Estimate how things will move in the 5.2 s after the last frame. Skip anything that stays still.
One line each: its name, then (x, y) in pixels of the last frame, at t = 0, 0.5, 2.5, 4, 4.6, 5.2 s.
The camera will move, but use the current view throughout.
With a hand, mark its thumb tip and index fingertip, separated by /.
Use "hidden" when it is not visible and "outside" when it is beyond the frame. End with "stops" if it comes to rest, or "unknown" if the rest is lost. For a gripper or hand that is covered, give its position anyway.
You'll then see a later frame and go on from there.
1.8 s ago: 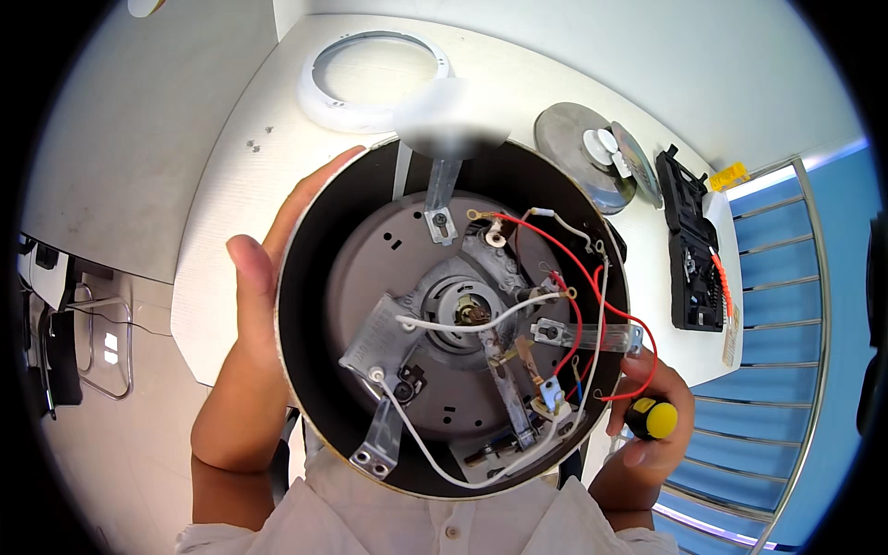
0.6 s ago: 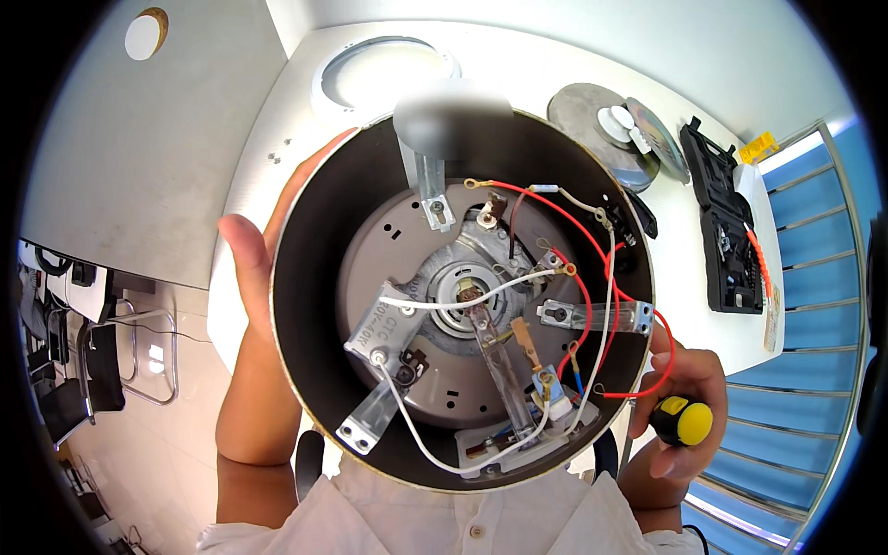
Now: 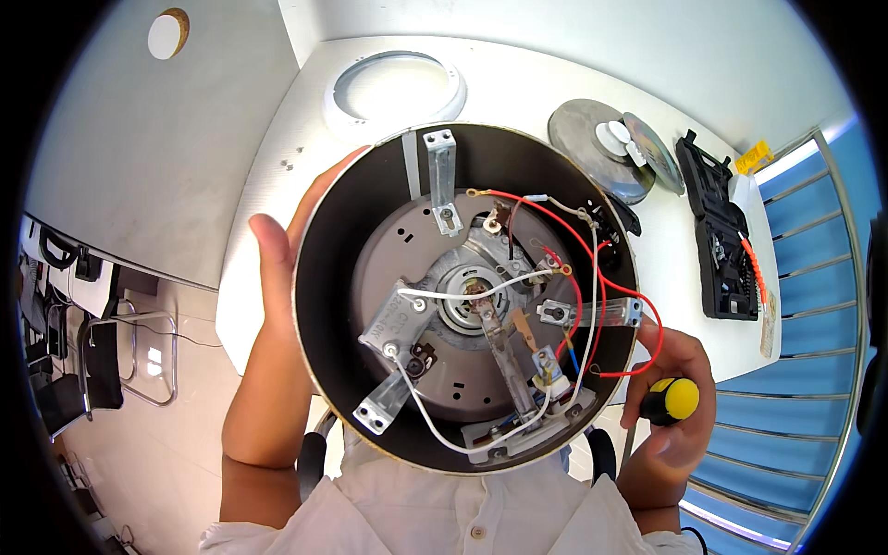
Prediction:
round rice cooker body with exposed wiring: (465, 300) (469, 298) (470, 306) (473, 234) stops
black and yellow screwdriver: (660, 405) (664, 393) (631, 389) (634, 345) (618, 341) (619, 344)
left hand: (232, 215)/(366, 157) (303, 168)/(418, 144) (274, 263)/(368, 227) (284, 160)/(376, 148) (302, 176)/(379, 163) (294, 171)/(375, 154)
right hand: (650, 449)/(646, 329) (685, 411)/(663, 299) (611, 391)/(606, 316) (614, 330)/(607, 259) (596, 323)/(596, 252) (597, 328)/(597, 254)

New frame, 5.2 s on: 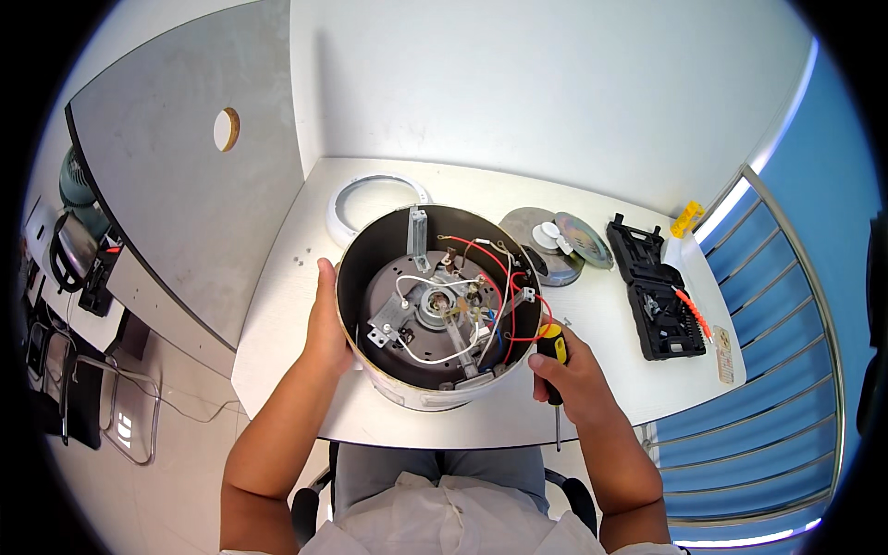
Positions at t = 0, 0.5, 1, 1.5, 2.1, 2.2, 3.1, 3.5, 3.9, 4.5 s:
round rice cooker body with exposed wiring: (438, 304) (438, 307) (437, 306) (433, 310) (421, 311) (421, 313) (437, 308) stops
black and yellow screwdriver: (552, 375) (551, 377) (551, 377) (563, 371) (549, 265) (550, 265) (551, 271) stops
left hand: (321, 260)/(373, 255) (322, 268)/(373, 263) (315, 264)/(373, 258) (314, 265)/(371, 261) (319, 234)/(365, 237) (308, 247)/(357, 247) (333, 266)/(379, 252) (333, 266)/(379, 251) (317, 261)/(368, 264) (301, 264)/(362, 267)
right hand: (528, 360)/(529, 317) (528, 362)/(529, 319) (530, 365)/(531, 320) (544, 357)/(535, 324) (528, 266)/(520, 249) (528, 270)/(518, 251) (534, 280)/(524, 260) (530, 274)/(523, 257) (531, 276)/(523, 257) (538, 274)/(529, 251)

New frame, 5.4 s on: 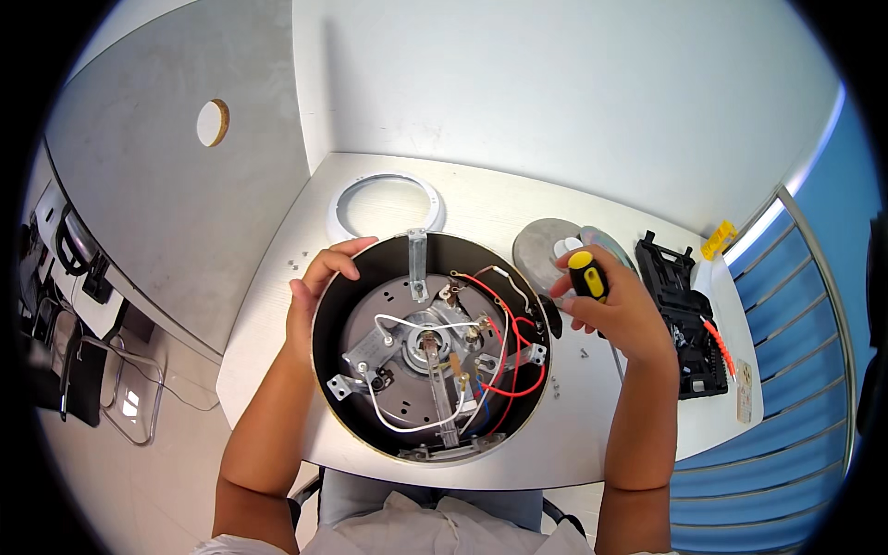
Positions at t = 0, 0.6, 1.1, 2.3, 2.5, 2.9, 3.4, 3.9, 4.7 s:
black and yellow screwdriver: (594, 293) (666, 303) (661, 298) (653, 306) stops
left hand: (286, 276)/(358, 280) (272, 275)/(353, 279) (256, 282)/(341, 279) (260, 279)/(350, 273) (263, 280)/(354, 274) (273, 272)/(362, 275) (297, 270)/(374, 258) (287, 278)/(362, 272) (281, 279)/(360, 272)
right hand: (570, 305)/(564, 269) (637, 312)/(647, 251) (632, 305)/(642, 248) (632, 304)/(644, 252) (627, 304)/(640, 252) (629, 305)/(642, 252) (632, 313)/(646, 253) (626, 312)/(642, 251) (625, 315)/(639, 253)

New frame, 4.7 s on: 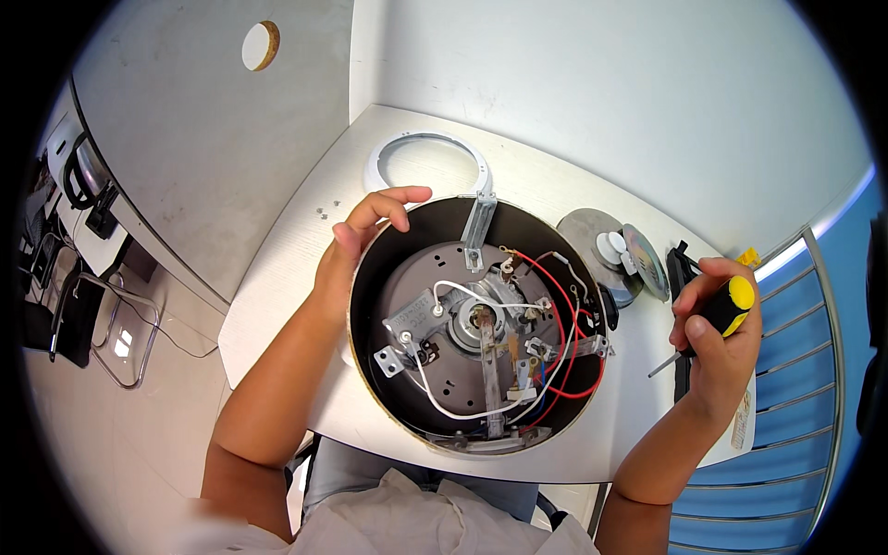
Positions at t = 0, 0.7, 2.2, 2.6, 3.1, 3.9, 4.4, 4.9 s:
black and yellow screwdriver: (710, 319) (735, 352) (785, 401) (793, 404) (794, 396) (794, 394) stops
left hand: (322, 224)/(410, 229) (382, 233)/(438, 217) (455, 324)/(468, 313) (470, 306)/(474, 295) (460, 297)/(472, 290) (465, 306)/(481, 306) (466, 304)/(477, 306) (474, 309)/(479, 309)
right hand: (691, 320)/(706, 262) (748, 362)/(773, 284) unknown

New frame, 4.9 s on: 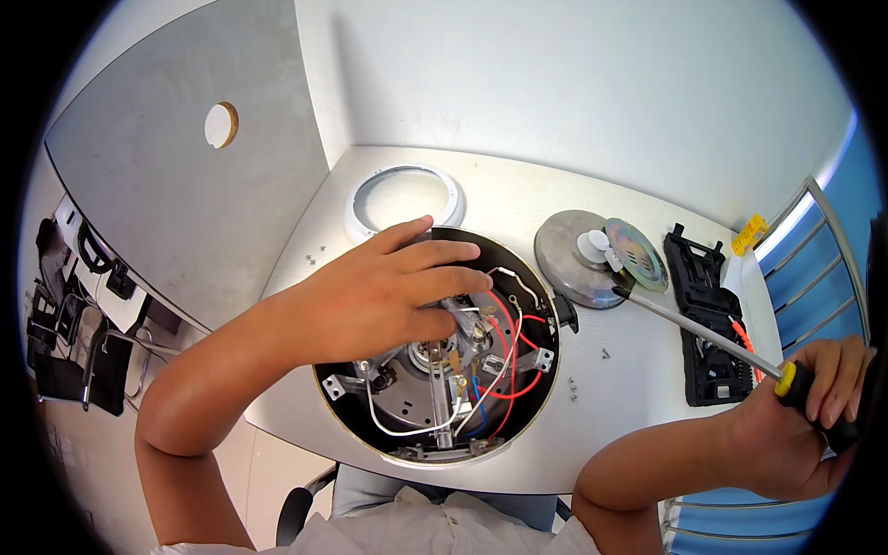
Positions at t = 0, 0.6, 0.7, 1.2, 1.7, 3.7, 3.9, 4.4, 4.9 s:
black and yellow screwdriver: (791, 382) (784, 372) (783, 373) (786, 373) (781, 373) (588, 372) (592, 367) (588, 376) (712, 390)
left hand: (425, 335)/(431, 334) (431, 337)/(429, 333) (431, 338)/(429, 334) (432, 337)/(425, 331) (432, 346)/(437, 341) (427, 368)/(439, 345) (435, 370)/(442, 346) (440, 368)/(439, 345) (427, 360)/(444, 342)

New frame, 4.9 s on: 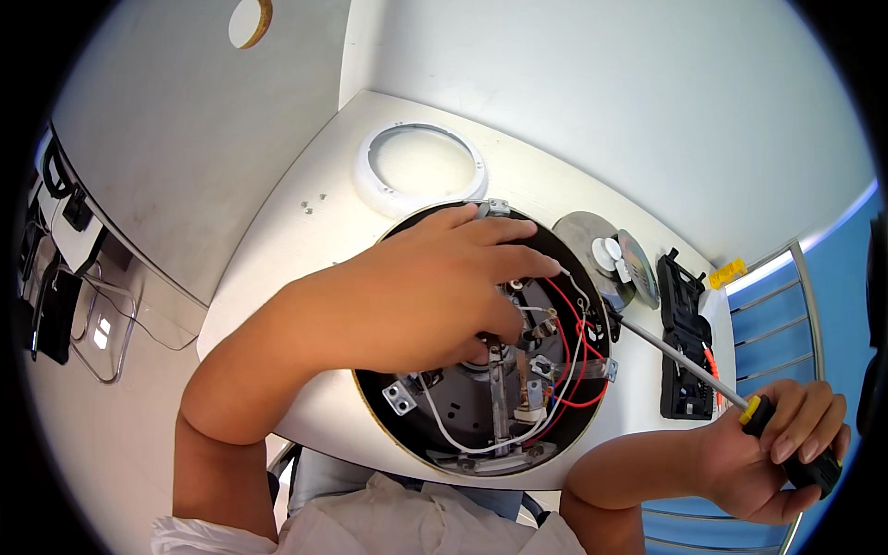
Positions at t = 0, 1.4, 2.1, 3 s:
left hand: (473, 356)/(498, 338) (466, 334)/(489, 335) (469, 336)/(485, 336) (484, 330)/(501, 336)
right hand: (796, 506)/(825, 453) (793, 515)/(833, 443) (791, 517)/(832, 445) (804, 469)/(839, 400)

